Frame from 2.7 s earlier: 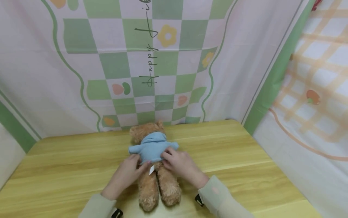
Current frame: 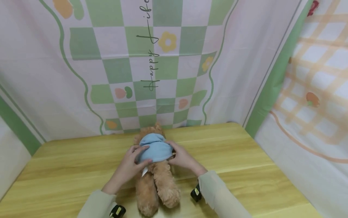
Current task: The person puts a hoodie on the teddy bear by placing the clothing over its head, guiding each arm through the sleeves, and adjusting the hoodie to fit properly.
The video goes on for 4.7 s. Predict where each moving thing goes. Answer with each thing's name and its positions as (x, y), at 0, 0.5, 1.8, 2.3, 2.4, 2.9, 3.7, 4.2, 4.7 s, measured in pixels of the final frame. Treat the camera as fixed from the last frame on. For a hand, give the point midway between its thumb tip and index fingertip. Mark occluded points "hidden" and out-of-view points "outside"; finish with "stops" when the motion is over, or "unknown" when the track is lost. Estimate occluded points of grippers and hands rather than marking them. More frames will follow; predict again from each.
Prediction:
brown teddy bear: (156, 165) (165, 164) (158, 162) (157, 161) (158, 160) (159, 158) (159, 161) stops
left hand: (158, 153) (161, 154) (156, 148) (152, 152) (151, 153) (154, 152) (153, 158) stops
right hand: (173, 151) (177, 147) (178, 155) (180, 156) (182, 154) (180, 147) (179, 151) (179, 153) (179, 154)

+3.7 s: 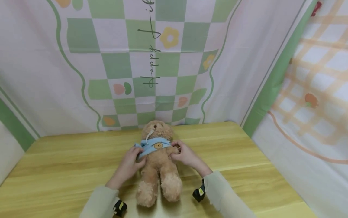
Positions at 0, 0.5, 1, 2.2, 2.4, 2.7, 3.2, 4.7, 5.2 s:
small light blue hoodie: (154, 146) (156, 147) (156, 149) (156, 150) (155, 150) (159, 150) (158, 149) (160, 151) (161, 151)
left hand: (152, 156) (152, 157) (153, 158) (151, 162) (155, 163) (167, 158) (166, 155) (169, 160) (169, 157)
right hand: (178, 150) (178, 152) (178, 153) (178, 153) (177, 154) (178, 157) (181, 155) (185, 156) (182, 158)

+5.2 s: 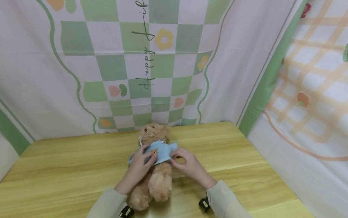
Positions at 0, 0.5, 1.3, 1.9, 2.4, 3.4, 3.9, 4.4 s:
left hand: (165, 158) (173, 155) (176, 159) (176, 158) (174, 159) (175, 157) (173, 156) (174, 160)
right hand: (178, 158) (182, 150) (183, 149) (184, 155) (182, 158) (179, 149) (181, 151) (185, 153)

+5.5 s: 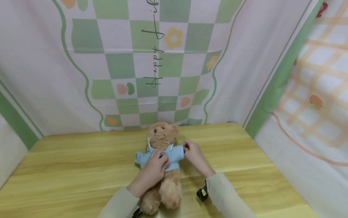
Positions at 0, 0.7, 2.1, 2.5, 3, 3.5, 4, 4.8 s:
brown teddy bear: (162, 165) (161, 165) (164, 164) (166, 165) (167, 165) (170, 164) stops
left hand: (175, 164) (177, 156) (182, 157) (184, 158) (184, 158) (188, 163) (156, 147) (158, 152)
right hand: (191, 149) (185, 149) (194, 147) (195, 146) (194, 144) (182, 143) (174, 153) (169, 159)

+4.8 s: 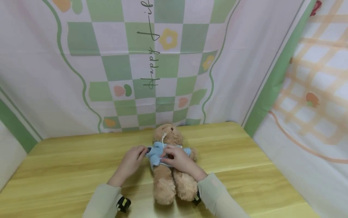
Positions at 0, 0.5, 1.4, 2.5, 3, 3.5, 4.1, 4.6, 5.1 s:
brown teddy bear: (170, 164) (170, 164) (169, 163) (166, 164) (165, 163) (164, 162) (165, 163) (165, 162) (162, 163)
left hand: (156, 152) (157, 155) (156, 154) (148, 152) (143, 147) (145, 147) (155, 151) (157, 152) (159, 161)
right hand: (167, 159) (168, 159) (168, 160) (163, 162) (167, 166) (175, 155) (182, 160) (173, 146) (173, 141)

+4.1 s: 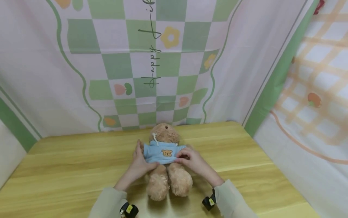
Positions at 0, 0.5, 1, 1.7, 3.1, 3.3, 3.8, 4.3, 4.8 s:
left hand: (155, 151) (158, 152) (159, 160) (160, 166) (150, 150) (149, 150) (149, 150) (148, 148) (146, 148)
right hand: (182, 160) (174, 145) (173, 141) (182, 143) (191, 151) (192, 150) (189, 147) (188, 148) (192, 145)

